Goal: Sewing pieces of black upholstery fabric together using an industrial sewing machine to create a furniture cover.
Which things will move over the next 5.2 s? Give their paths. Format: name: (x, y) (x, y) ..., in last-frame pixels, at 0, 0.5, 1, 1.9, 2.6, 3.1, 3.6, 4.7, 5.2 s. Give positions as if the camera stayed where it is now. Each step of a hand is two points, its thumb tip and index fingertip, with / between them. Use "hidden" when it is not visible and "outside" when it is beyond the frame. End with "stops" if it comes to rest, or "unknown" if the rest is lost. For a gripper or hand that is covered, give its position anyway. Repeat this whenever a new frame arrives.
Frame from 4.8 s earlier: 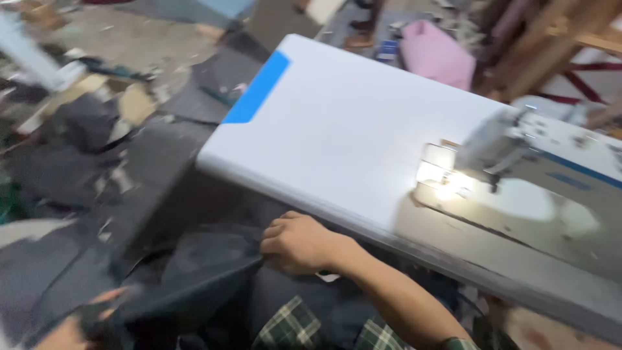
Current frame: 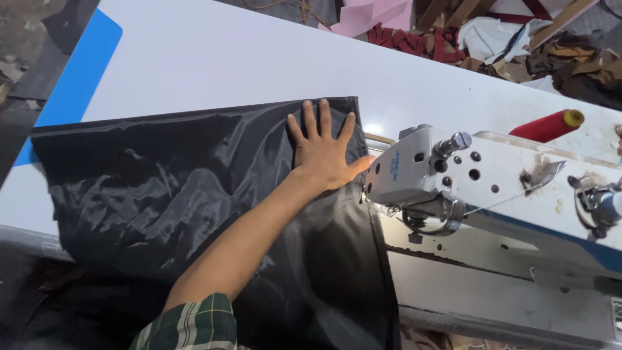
black upholstery fabric: (228, 224) (239, 231) (241, 222) (265, 159) (250, 160) (248, 155) (249, 142) (244, 118) (159, 198)
left hand: (372, 158)/(350, 112) (297, 181)/(274, 133) (303, 175)/(280, 128) (350, 104)/(344, 57) (308, 298)/(307, 226) (302, 291)/(302, 218) (301, 269)/(308, 191) (298, 215)/(302, 148) (166, 309)/(134, 254)

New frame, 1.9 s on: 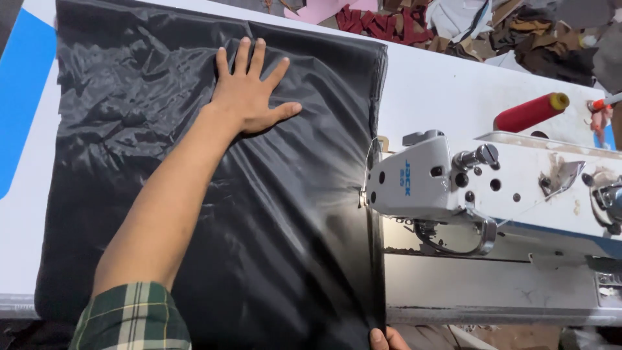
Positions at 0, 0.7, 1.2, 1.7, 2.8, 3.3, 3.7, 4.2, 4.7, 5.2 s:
black upholstery fabric: (219, 175) (194, 186) (190, 183) (189, 167) (180, 140) (96, 243) (172, 342) (184, 324) (183, 312) (171, 264)
left hand: (298, 107)/(284, 58) (281, 323)/(268, 249) (273, 317)/(262, 240) (269, 294)/(265, 209) (259, 236)/(253, 162) outside/(77, 312) (123, 317)/(88, 269) (133, 308)/(98, 254) (128, 298)/(91, 246) (189, 280)/(127, 224)
right hand: (378, 328)/(374, 334) (334, 339)/(353, 292) outside/(346, 297) (332, 327)/(345, 277) (332, 290)/(342, 240) unknown

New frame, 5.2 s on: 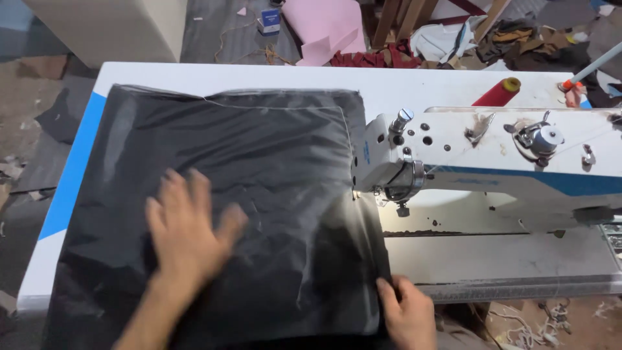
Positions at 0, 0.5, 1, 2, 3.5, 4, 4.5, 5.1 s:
black upholstery fabric: (224, 209) (219, 147) (231, 116) (212, 116) (195, 245) (233, 260) (236, 247) (237, 223)
left hand: (238, 215)/(195, 173) (246, 192)/(230, 148) (272, 175)/(250, 132) (266, 180)/(250, 142) (201, 257)/(179, 220) (228, 293)/(185, 264) (231, 279)/(191, 252) (228, 223)/(193, 195)
right hand: (380, 281)/(387, 281) (372, 215)/(379, 229) (363, 225)/(370, 196) (356, 217)/(365, 189) unknown

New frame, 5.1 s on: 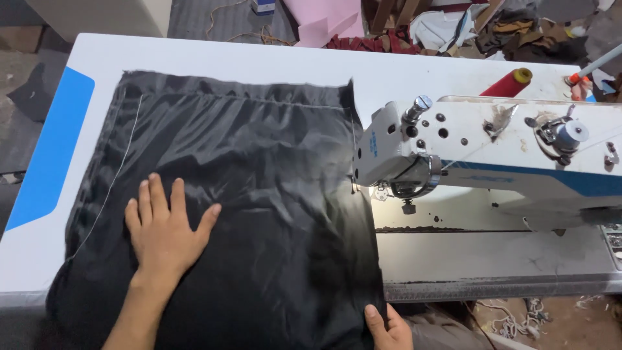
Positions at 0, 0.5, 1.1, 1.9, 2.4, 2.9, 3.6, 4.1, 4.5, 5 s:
black upholstery fabric: (228, 214) (231, 175) (231, 120) (245, 79) (248, 93) stops
left hand: (217, 215)/(178, 183) (246, 214)/(217, 170) (335, 242)/(323, 192) (334, 145)/(319, 111) (366, 180)/(349, 154) (326, 196)/(333, 196) (192, 263)/(198, 267) (369, 238)/(368, 230) (375, 214)/(370, 215) (376, 218)/(374, 214)
right hand: (370, 309)/(364, 302) (370, 296)/(368, 298) (377, 251)/(387, 254) (407, 263)/(427, 234) (423, 270)/(433, 250) (419, 315)/(426, 291) (374, 243)/(352, 255) (325, 268)/(316, 266) (373, 231)/(373, 250) (388, 223)/(386, 243)

